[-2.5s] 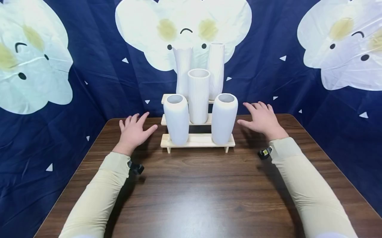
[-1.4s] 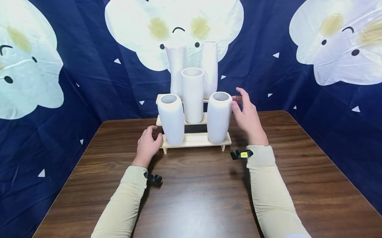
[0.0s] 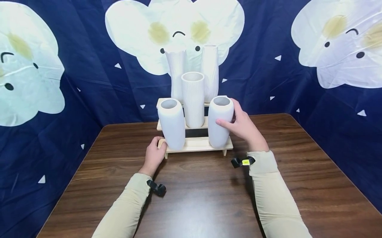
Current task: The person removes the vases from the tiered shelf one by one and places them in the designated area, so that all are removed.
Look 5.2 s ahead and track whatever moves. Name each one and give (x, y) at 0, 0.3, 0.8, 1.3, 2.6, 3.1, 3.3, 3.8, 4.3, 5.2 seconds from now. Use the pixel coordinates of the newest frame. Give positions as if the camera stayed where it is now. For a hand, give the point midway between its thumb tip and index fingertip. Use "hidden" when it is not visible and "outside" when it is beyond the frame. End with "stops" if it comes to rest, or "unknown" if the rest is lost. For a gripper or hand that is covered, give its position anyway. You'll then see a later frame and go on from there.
smooth rounded white vase: (220, 122) (220, 122) (220, 122) (230, 122) (249, 121) (249, 122) (248, 122) (249, 123) (248, 123) (247, 116)
right hand: (217, 109) (217, 109) (217, 110) (227, 108) (248, 108) (249, 110) (248, 110) (245, 121) (241, 128) (240, 123)

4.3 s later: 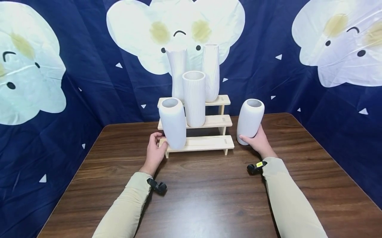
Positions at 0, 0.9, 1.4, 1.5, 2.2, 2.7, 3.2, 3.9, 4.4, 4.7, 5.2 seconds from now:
smooth rounded white vase: (249, 122) (251, 116) (248, 111) (249, 110) (245, 107) stops
right hand: (242, 127) (241, 123) (240, 119) (240, 118) (244, 118) (241, 118) (225, 115) (205, 116) (187, 121) (181, 120) (172, 119)

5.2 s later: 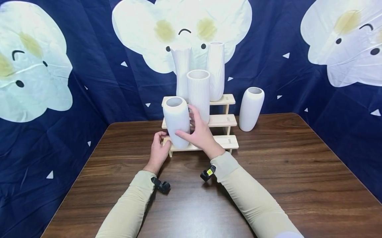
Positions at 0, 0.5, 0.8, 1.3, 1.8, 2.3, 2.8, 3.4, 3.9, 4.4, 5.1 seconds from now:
smooth rounded white vase: (177, 122) (177, 123) (178, 123) (181, 127) (190, 128) (202, 127) (218, 124) (239, 121) (254, 120) (264, 120) (268, 122)
right hand: (176, 118) (175, 119) (175, 120) (178, 123) (187, 124) (199, 123) (216, 121) (238, 118) (253, 117) (263, 116) (268, 118)

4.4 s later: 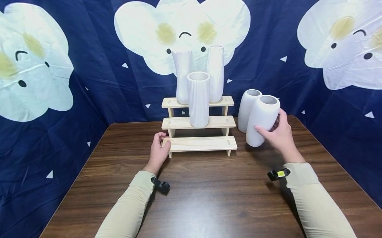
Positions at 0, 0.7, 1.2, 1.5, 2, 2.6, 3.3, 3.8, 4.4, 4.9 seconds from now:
smooth rounded white vase: (262, 121) (266, 123) (267, 124) (270, 123) (270, 118) (269, 111) stops
right hand: (261, 118) (266, 120) (267, 121) (269, 120) (267, 120) (267, 118) (265, 117) (266, 118) (263, 107) (248, 104)

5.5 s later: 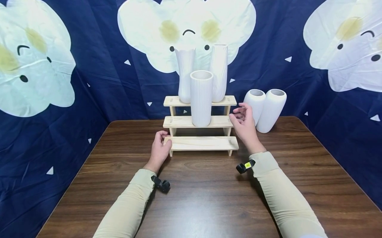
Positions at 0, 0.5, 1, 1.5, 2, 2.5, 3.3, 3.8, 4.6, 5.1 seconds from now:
ribbed cylindrical white vase: (201, 99) (201, 99) (201, 99) (201, 99) (202, 102) (204, 105) (230, 115) (247, 118) (267, 120) (274, 122)
right hand: (231, 109) (212, 110) (201, 107) (197, 106) (197, 109) (200, 114) (224, 124) (240, 127) (262, 128) (269, 130)

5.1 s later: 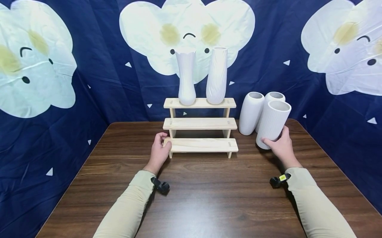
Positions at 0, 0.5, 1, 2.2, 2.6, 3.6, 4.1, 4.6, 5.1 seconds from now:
ribbed cylindrical white vase: (273, 124) (278, 127) (282, 125) (287, 122) (288, 118) (293, 113) (290, 112) stops
right hand: (268, 132) (273, 133) (277, 133) (283, 127) (285, 125) (288, 122) (285, 122) (286, 121) (291, 92)

